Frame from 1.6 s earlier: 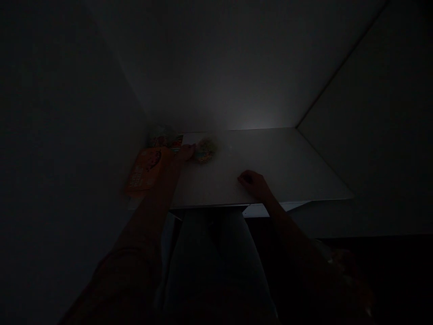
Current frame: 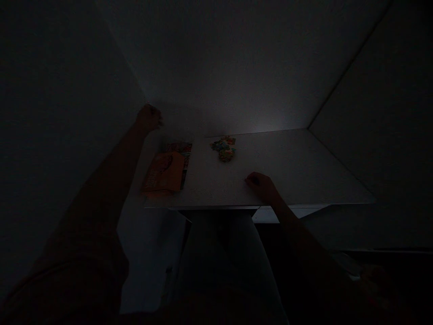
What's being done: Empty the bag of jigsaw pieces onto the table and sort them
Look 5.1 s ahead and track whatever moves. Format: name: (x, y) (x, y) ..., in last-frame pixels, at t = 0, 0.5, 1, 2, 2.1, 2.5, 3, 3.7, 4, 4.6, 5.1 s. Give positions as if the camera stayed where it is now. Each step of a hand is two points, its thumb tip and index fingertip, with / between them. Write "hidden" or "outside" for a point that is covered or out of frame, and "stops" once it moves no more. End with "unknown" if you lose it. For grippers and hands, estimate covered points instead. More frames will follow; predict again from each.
clear plastic jigsaw bag: (177, 121) (175, 137) (172, 153) (175, 147) stops
peach and teal jigsaw piece: hidden hidden hidden hidden hidden hidden (242, 158) (239, 166) (238, 166) (233, 176) (233, 176)
green-backed jigsaw piece: hidden hidden hidden hidden hidden (235, 160) (241, 148) (244, 159) (244, 160) (244, 161) (243, 155)
blue and orange jigsaw piece: hidden hidden hidden (217, 144) (217, 144) (217, 144) (217, 144) (220, 139) (221, 137) stops
right hand: (245, 180)/(247, 183) (246, 180)/(248, 183) (245, 180)/(247, 184) (234, 157)/(237, 149) (234, 162)/(236, 151) (241, 162)/(243, 152) (240, 152)/(244, 143) (238, 146)/(246, 152) (238, 172)/(239, 161) (243, 170)/(240, 158) (240, 158)/(244, 149)

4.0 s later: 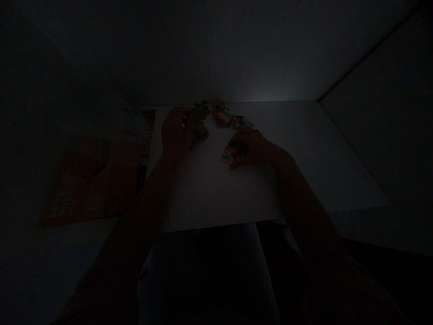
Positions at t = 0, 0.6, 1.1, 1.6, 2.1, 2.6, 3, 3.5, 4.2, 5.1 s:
peach and teal jigsaw piece: (229, 157) (220, 171) (220, 171) hidden hidden hidden hidden hidden hidden hidden
green-backed jigsaw piece: (238, 147) (237, 148) (237, 140) (217, 172) (217, 172) (217, 172) hidden hidden hidden hidden
teal and brown jigsaw piece: (199, 114) (200, 115) (200, 115) (206, 117) (223, 131) (218, 150) (215, 168) (215, 168) hidden hidden
blue and orange jigsaw piece: (203, 107) (199, 103) (200, 104) (206, 104) (220, 114) (199, 104) (210, 113) (228, 139) (219, 170) (219, 170)
teal and green jigsaw piece: (247, 125) (247, 125) (247, 125) (247, 125) (247, 125) (247, 125) (247, 125) (248, 126) (249, 128) (237, 126)
left hand: (193, 111)/(193, 114) (194, 108)/(193, 116) (197, 106)/(195, 117) (203, 110)/(200, 121) (219, 119)/(209, 128) (196, 101)/(194, 117) (209, 113)/(202, 121) (206, 116)/(205, 126) (201, 135)/(189, 128) (193, 134)/(187, 113)
right hand: (228, 166)/(229, 148) (234, 162)/(230, 143) (233, 146)/(238, 131) (227, 151)/(230, 144) (230, 135)/(232, 140) (229, 150)/(232, 150) (228, 146)/(226, 144) (230, 131)/(235, 139) (240, 132)/(249, 123) (229, 143)/(237, 118)

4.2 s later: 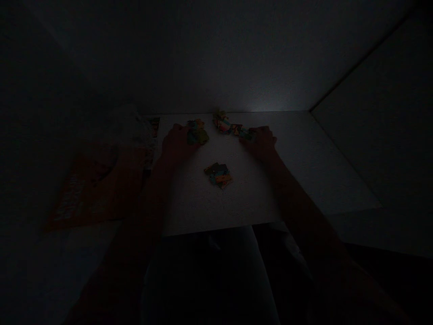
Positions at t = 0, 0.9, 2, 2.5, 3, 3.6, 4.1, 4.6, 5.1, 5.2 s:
teal and green jigsaw piece: (248, 135) (236, 134) (215, 167) hidden hidden hidden hidden hidden hidden hidden
dark orange-striped jigsaw piece: (236, 129) hidden (236, 127) (218, 160) (218, 160) (218, 160) hidden hidden hidden hidden
pink, white and teal jigsaw piece: (223, 125) (223, 125) (223, 125) (223, 125) (221, 130) (219, 128) (217, 141) (218, 163) stops
left hand: (202, 142)/(191, 135) (195, 140)/(189, 121) (200, 137)/(195, 114) (200, 139)/(196, 115) stops
right hand: (239, 139)/(247, 131) (229, 149)/(236, 126) (239, 129)/(242, 131) (229, 136)/(232, 129) (221, 133)/(230, 130) (223, 130)/(227, 127) (219, 136)/(224, 133) (221, 132)/(226, 132) (223, 128)/(229, 130) (226, 124)/(230, 128)

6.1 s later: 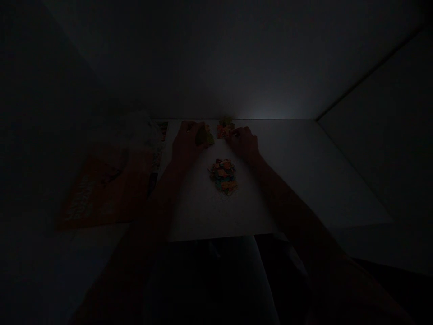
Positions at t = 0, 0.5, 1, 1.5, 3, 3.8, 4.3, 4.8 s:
orange and red jigsaw piece: (225, 132) (233, 123) (241, 129) (276, 137) stops
red and yellow jigsaw piece: hidden hidden hidden hidden (232, 133) (234, 134) (270, 130) (270, 132)
right hand: (226, 136)/(231, 136) (236, 128)/(241, 131) (248, 123)/(248, 127) (238, 134)/(239, 129) (236, 142)/(235, 139) (240, 138)/(237, 133) (255, 131)/(260, 128) (223, 141)/(225, 144)

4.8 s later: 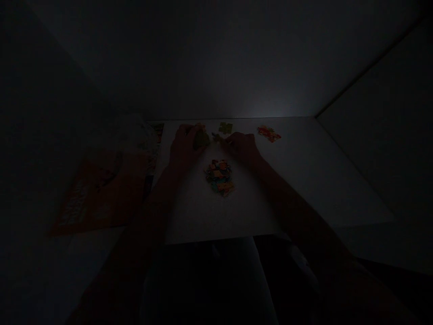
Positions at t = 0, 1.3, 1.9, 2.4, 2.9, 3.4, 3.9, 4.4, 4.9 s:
yellow jigsaw piece with green back: (219, 139) (269, 132) stops
orange jigsaw piece with green back: (225, 128) (225, 137) (224, 192) stops
red striped jigsaw piece: hidden (200, 138) (212, 144) (216, 137) (227, 132) (226, 143) (223, 166) hidden hidden
yellow and green jigsaw piece: hidden hidden hidden hidden (201, 130) (202, 127) (219, 140) (220, 166) (220, 166)
left hand: (203, 147)/(201, 127) (202, 147)/(198, 128) (215, 154)/(218, 130) (213, 151)/(209, 129) (194, 119)/(197, 140) (198, 127)/(200, 138) (207, 132)/(206, 135) (204, 146)/(197, 138) (197, 129)/(191, 135)
right hand: (219, 142)/(222, 144) (227, 142)/(229, 136) (213, 147)/(218, 150) (221, 139)/(226, 144) (228, 134)/(230, 135) (226, 138)/(229, 138) (222, 143)/(227, 147) (221, 148)/(226, 148) (221, 147)/(224, 146)

